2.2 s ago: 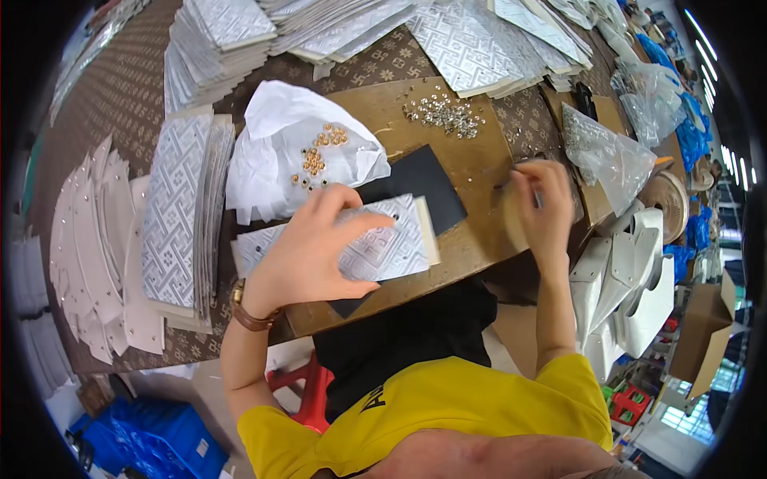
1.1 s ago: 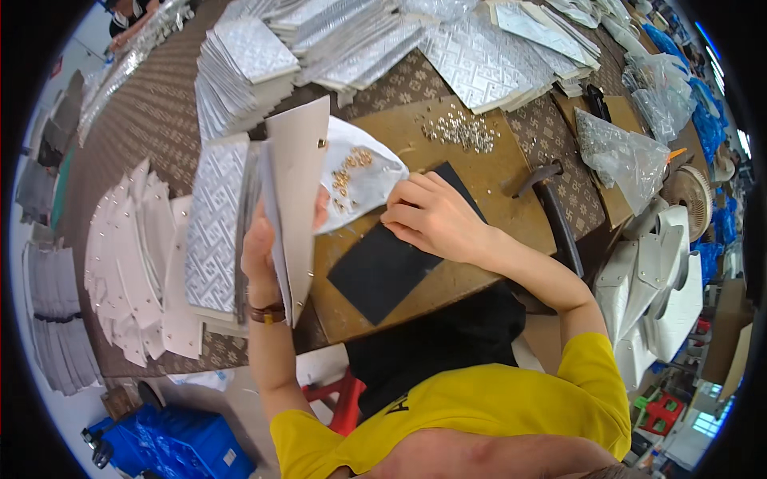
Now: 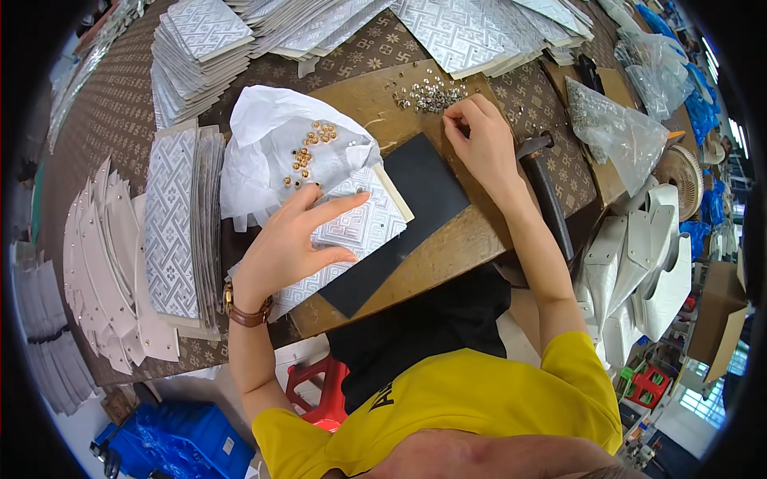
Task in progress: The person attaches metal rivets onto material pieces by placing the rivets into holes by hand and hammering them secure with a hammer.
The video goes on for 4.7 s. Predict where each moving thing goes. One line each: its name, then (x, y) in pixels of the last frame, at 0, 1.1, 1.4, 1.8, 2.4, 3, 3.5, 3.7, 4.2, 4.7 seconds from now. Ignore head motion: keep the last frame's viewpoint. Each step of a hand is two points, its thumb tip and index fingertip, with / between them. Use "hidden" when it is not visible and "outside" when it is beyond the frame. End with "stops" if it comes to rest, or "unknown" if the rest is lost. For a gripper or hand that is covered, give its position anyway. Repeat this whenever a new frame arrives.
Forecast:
dark metal hammer: (542, 183) (542, 183) (542, 183) (542, 183) (542, 183) (561, 189) (504, 181) (562, 212) (527, 164) (540, 187)
beige panel with patterned back: (330, 242) (327, 233) (326, 233) (325, 233) (323, 237) (323, 238) (320, 237) (322, 238) (319, 238) (284, 213)
left hand: (351, 265)/(363, 198) (352, 237)/(361, 198) unknown
right hand: (449, 118)/(452, 113) (428, 213)/(424, 206) (425, 214)/(420, 205) (420, 219)/(417, 211) (430, 234)/(419, 218) (557, 200)/(541, 199) (500, 210)/(491, 201) (549, 224)/(525, 207) (521, 187)/(521, 185) (402, 221)/(399, 212)

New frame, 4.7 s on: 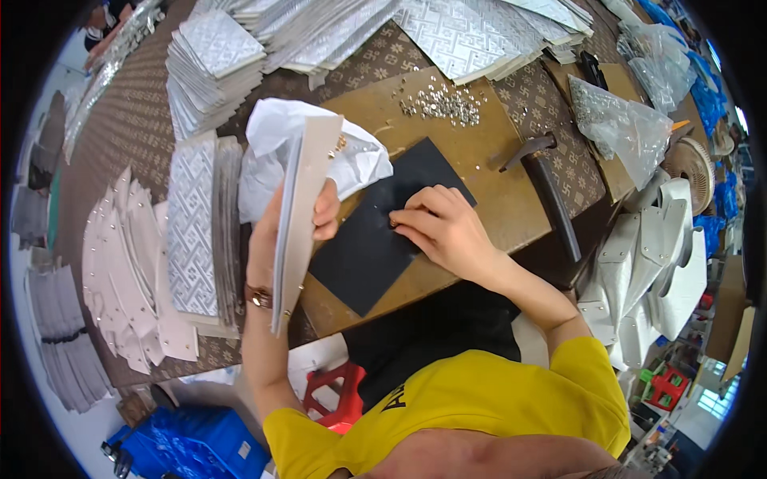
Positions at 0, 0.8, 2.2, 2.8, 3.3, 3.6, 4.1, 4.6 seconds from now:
beige panel with patterned back: (300, 218) (326, 232) (325, 240) (324, 245) (324, 248) (326, 249) (330, 254) (301, 249)
small gold rivet: hidden (326, 167) (324, 175) (317, 186) (323, 184) (328, 187) (332, 200) (290, 208)
left hand: (290, 190)/(324, 165) (310, 192)/(316, 161) (313, 191)/(316, 189) (311, 195)/(317, 191) (316, 198)/(319, 192) (318, 201)/(319, 194) (326, 203)/(326, 205) (293, 224)/(289, 218)
right hand: (412, 225)/(409, 216) (327, 177)/(324, 167) (337, 184)/(331, 173) (331, 189)/(323, 181) (336, 190)/(332, 182) (335, 190)/(337, 179) (333, 202)/(332, 154) (336, 163)/(335, 113)

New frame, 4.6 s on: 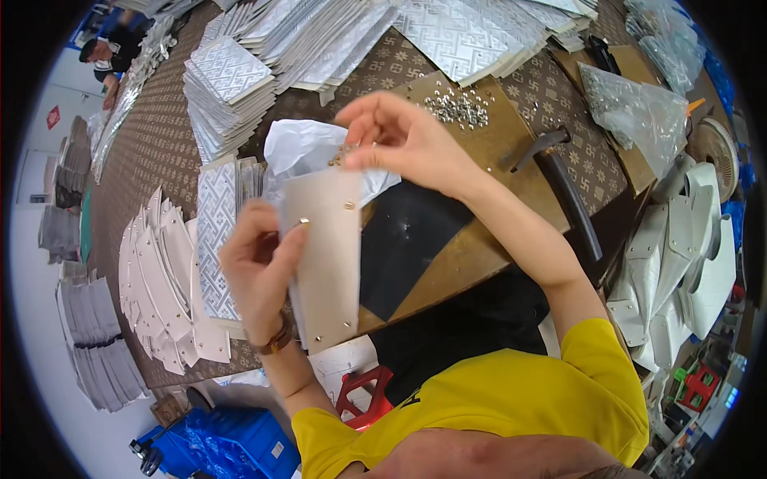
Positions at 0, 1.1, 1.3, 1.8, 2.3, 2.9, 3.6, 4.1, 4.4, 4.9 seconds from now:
dark metal hammer: (560, 180) (558, 175) (525, 205) (483, 285) (549, 168) (559, 177) stops
beige panel with patterned back: (324, 257) (348, 254) (347, 255) (347, 253) (345, 250) (336, 251) (203, 295) stops
beige panel with patterned back: (217, 234) (217, 234) (217, 234) (217, 234) (217, 234) (217, 234) (235, 238) (163, 276) (258, 205) (273, 210)
small gold rivet: (304, 222) hidden hidden hidden hidden (314, 206) hidden hidden hidden hidden
left hand: (308, 236)/(304, 231) (375, 282)/(392, 248) (373, 285)/(392, 253) (376, 288)/(385, 263) (360, 270)/(362, 249) (295, 258)/(296, 231) (247, 249)/(201, 222) (158, 320)/(154, 246) (195, 226)/(243, 155) (234, 264)/(260, 172)
right hand: (344, 178)/(339, 129) (557, 185)/(571, 166) (527, 230)/(528, 198) (462, 291)/(433, 255) (558, 180)/(555, 151) (382, 202)/(361, 194) (390, 175)/(383, 180) (367, 190)/(368, 184) (361, 200)/(359, 198) (426, 238)/(420, 237)

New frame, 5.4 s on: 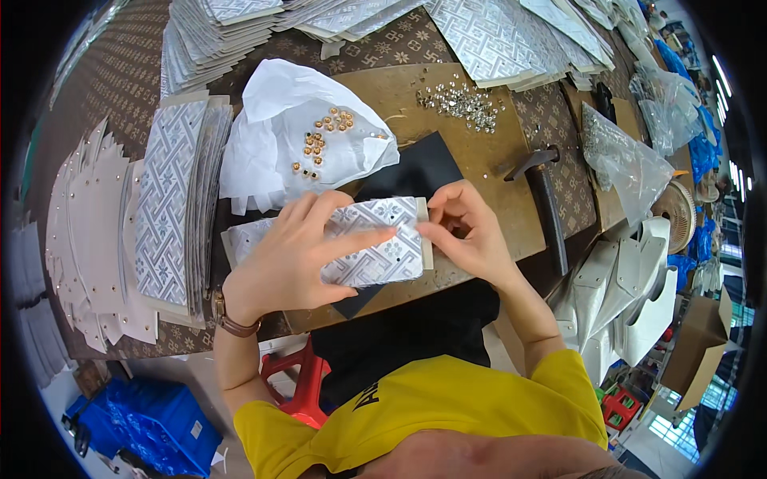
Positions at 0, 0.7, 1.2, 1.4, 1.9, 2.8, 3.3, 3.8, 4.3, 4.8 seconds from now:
left hand: (344, 289)/(391, 237) (345, 291)/(393, 248) (343, 288)/(390, 249) (343, 287)/(391, 249) (343, 288)/(391, 246) (348, 294)/(394, 250) (349, 291)/(387, 249) (357, 283)/(388, 244) stops
right hand: (427, 219)/(426, 208) (418, 231)/(403, 221) (417, 235)/(400, 223) (416, 237)/(400, 226) (417, 234)/(400, 223) (419, 239)/(402, 225) (424, 234)/(409, 220) (474, 129)/(473, 123) (407, 234)/(403, 223) (514, 191)/(525, 180)

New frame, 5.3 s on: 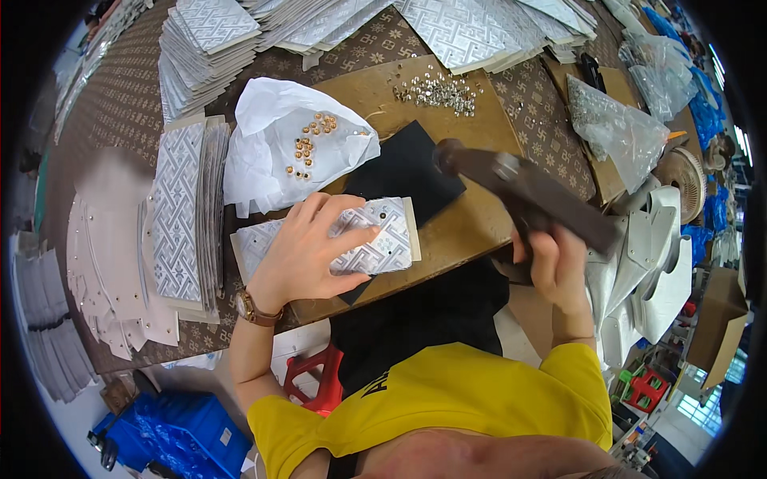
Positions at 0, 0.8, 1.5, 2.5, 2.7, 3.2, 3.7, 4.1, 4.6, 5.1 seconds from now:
dark metal hammer: (530, 206) (543, 179) (543, 179) (543, 179) (543, 179) (543, 179) (543, 179) (543, 179) (536, 172) (434, 242)
beige panel with patterned back: (328, 241) (193, 219) (238, 213) (320, 216) (327, 220) (332, 228) stops
small gold rivet: hidden (199, 157) (258, 138) hidden hidden hidden hidden hidden hidden hidden
left hand: (359, 273)/(372, 234) (166, 272)/(205, 166) (168, 212)/(237, 136) (345, 234)/(336, 183) (350, 230)/(350, 191) (361, 236)/(369, 205) (363, 238)/(368, 206) (364, 239)/(372, 207) (365, 236)/(370, 205) (365, 233)/(369, 196)
right hand: (509, 226)/(516, 216) (482, 164)/(486, 149) (336, 185)/(338, 176) (465, 116)/(466, 111) (467, 126)/(469, 122) (438, 188)/(438, 180) (411, 213)/(411, 206) (399, 239)/(389, 229) (534, 170)/(547, 163) (449, 250)/(449, 234)

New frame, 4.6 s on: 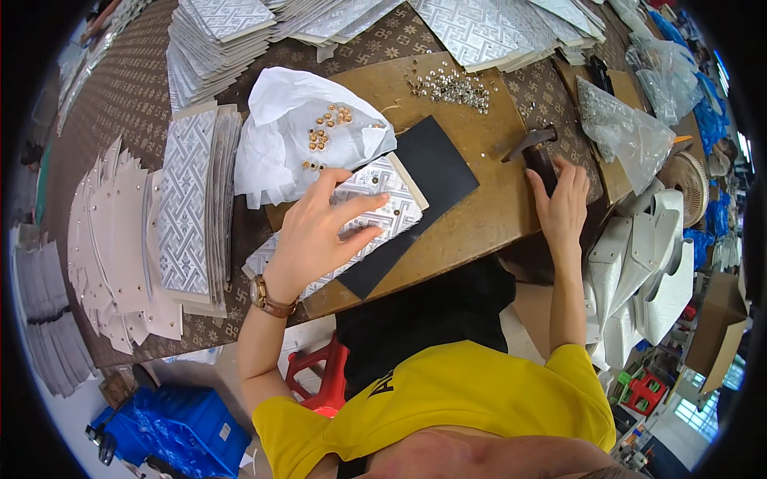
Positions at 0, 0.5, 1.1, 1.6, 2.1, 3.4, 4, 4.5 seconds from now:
dark metal hammer: (543, 170) (444, 237) (545, 184) stops
beige panel with patterned back: (339, 226) (340, 225) (302, 218) (300, 206) (187, 204) (327, 176) (303, 171) (321, 171)
black rectangular mat: (403, 207) (403, 207) (403, 207) (403, 207) (403, 207) (403, 207) (403, 207) (386, 207)
small gold rivet: hidden hidden (347, 164) (370, 164) (273, 238) hidden hidden hidden
small gold rivet: hidden hidden (306, 169) (330, 129) (274, 192) hidden hidden hidden
left hand: (375, 232)/(380, 201) (375, 229)/(380, 192) (281, 158)/(347, 169) (289, 193)/(332, 170) (173, 268)/(179, 142) (332, 245)/(292, 150) (317, 221)/(296, 149) (328, 223)/(307, 152)
right hand: (540, 168)/(553, 162) (458, 245)/(458, 231) (505, 170)/(506, 153) (378, 142)/(375, 149) (352, 144)/(354, 138) (467, 159)/(462, 146) (406, 221)/(402, 214) (454, 209)/(454, 201)

